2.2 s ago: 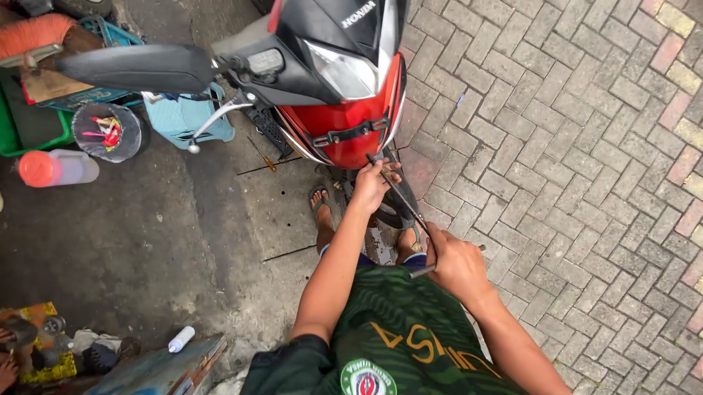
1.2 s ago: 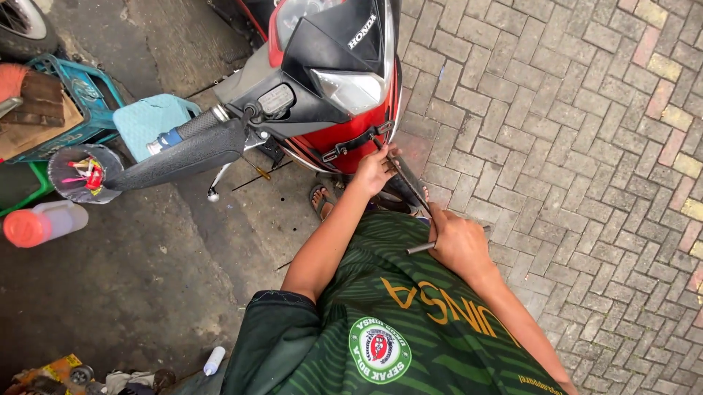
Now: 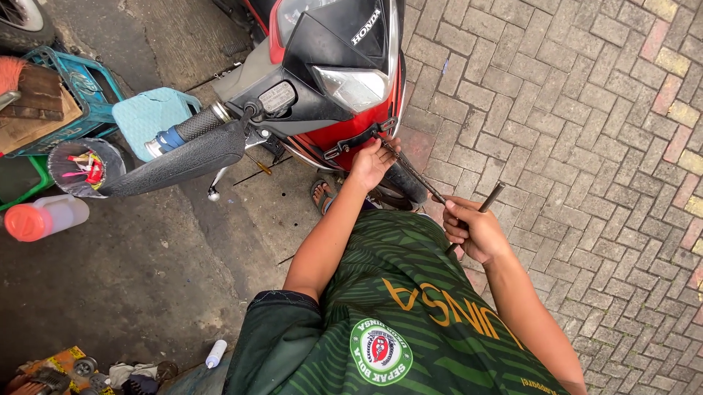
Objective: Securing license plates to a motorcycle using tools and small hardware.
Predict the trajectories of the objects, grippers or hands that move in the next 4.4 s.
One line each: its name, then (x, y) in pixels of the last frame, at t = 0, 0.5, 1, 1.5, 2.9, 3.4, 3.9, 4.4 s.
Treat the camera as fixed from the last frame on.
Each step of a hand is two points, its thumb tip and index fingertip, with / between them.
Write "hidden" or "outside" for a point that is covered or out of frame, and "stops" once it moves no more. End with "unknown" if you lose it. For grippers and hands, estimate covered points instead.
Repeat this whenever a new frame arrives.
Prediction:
left hand: (380, 138)/(391, 136) (376, 137)/(387, 136) (378, 135)/(388, 136) (375, 137)/(382, 135) (372, 130)/(376, 127) (379, 138)/(385, 135) stops
right hand: (447, 206)/(438, 197) (474, 244)/(476, 194) (462, 229)/(462, 213) (457, 222)/(489, 195) (448, 237)/(443, 207) (438, 224)/(449, 224) (448, 238)/(445, 217) (439, 223)/(448, 234)

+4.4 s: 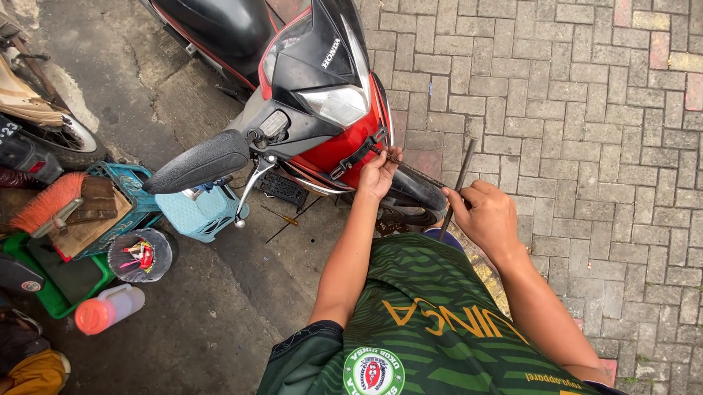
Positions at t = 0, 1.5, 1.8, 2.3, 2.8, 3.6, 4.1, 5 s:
metal T-handle socket wrench: (426, 179) (423, 178) (420, 179) (421, 183) (419, 184) (412, 189) (410, 183) (425, 176)
right hand: (449, 193)/(461, 202) (446, 203)/(453, 180) (452, 189)/(462, 161) (460, 203)/(459, 181) (453, 202)/(449, 198) (444, 209)/(446, 202) (427, 206)/(437, 179) (444, 198)/(454, 208)

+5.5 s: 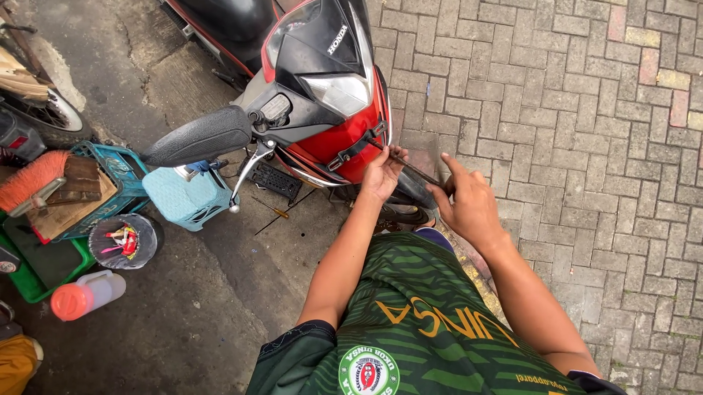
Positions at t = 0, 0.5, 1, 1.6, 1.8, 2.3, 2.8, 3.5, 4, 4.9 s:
right hand: (430, 186)/(444, 156) (447, 189)/(437, 167) (453, 184)/(449, 176) (434, 190)/(451, 205) (454, 184)/(444, 171) (441, 187)/(444, 179) (439, 189)/(446, 196) (438, 196)/(450, 170) (448, 195)/(433, 180) (452, 188)/(447, 182)

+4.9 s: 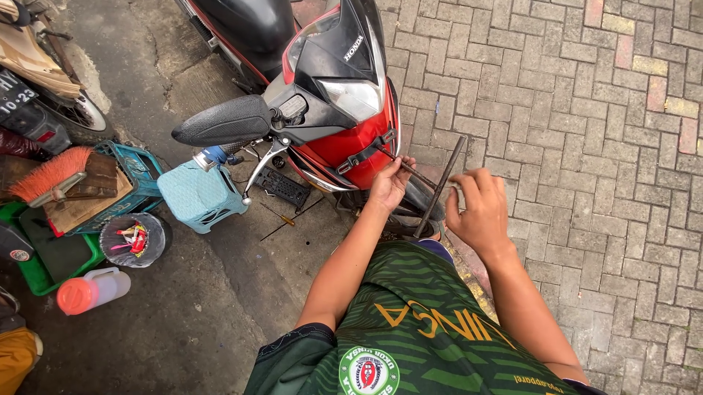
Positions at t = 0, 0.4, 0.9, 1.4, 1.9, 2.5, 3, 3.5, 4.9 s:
right hand: (455, 188)/(451, 181) (436, 195)/(451, 170) (450, 192)/(434, 169) (435, 186)/(453, 200) (452, 200)/(441, 173) (442, 189)/(433, 179) (448, 199)/(442, 175) (445, 197)/(440, 177) (433, 189)/(434, 182)

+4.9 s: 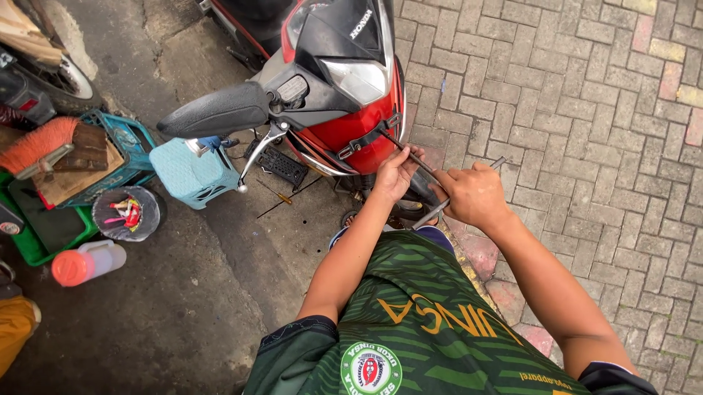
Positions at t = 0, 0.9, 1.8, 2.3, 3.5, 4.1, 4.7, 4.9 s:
metal T-handle socket wrench: (423, 167) (423, 164) (422, 164) (422, 164) (393, 186) (388, 176) (392, 200) (394, 203)
left hand: (407, 148)/(409, 145) (408, 149)/(409, 145) (403, 148)/(408, 145) (403, 151)/(410, 150) (356, 185)/(355, 178) (338, 201)/(340, 193) (390, 215)/(399, 194) (388, 199)/(396, 192)
right hand: (436, 184)/(438, 177) (438, 179)/(438, 177) (436, 178)/(437, 176) (446, 182)/(447, 180) (414, 204)/(414, 200) (413, 198)/(414, 190) (394, 205)/(395, 202) (394, 210)/(392, 203)

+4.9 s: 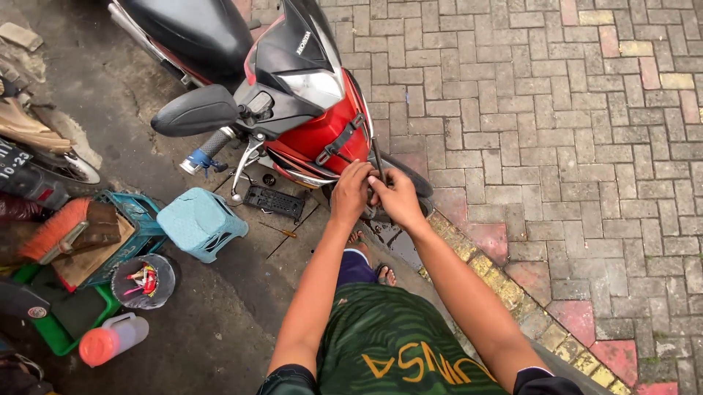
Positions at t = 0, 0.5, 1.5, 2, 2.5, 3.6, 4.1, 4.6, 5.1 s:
metal T-handle socket wrench: (372, 177) (371, 166) (369, 157) (370, 161) (369, 163) (364, 157) stops
left hand: (368, 176)/(372, 168) (366, 168)/(374, 164) (365, 161)/(371, 155) (364, 161)/(372, 155) (363, 164)/(370, 159) (362, 160)/(367, 154) stops
right hand: (371, 179)/(371, 177) (369, 176)/(367, 158) (375, 161)/(374, 159) (367, 161)/(372, 157) (363, 160)/(367, 155) (358, 152)/(365, 149) (356, 149)/(362, 148) stops

